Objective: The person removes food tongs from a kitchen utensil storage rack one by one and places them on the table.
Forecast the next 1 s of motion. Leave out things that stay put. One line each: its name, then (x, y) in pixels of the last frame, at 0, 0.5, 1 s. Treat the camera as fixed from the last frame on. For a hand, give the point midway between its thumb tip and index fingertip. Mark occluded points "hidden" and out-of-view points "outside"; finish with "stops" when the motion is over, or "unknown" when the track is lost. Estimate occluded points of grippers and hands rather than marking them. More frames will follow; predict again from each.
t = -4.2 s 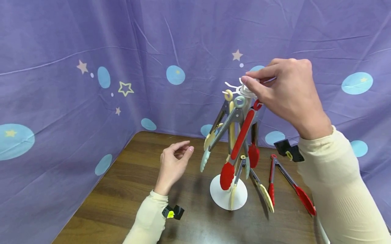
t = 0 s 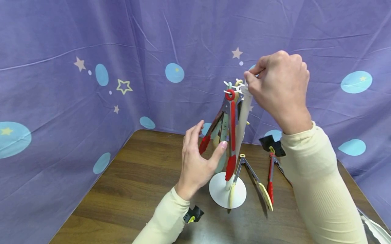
left hand: (210, 132) (221, 134) (221, 133)

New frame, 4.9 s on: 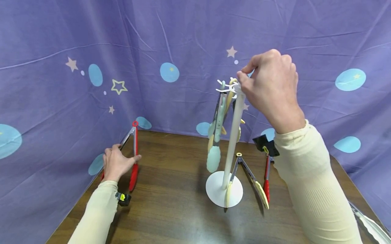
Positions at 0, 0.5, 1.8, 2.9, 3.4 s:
red and steel tongs: (128, 152) (126, 156) (123, 164) stops
left hand: (125, 150) (123, 154) (126, 166) (127, 169) (127, 170)

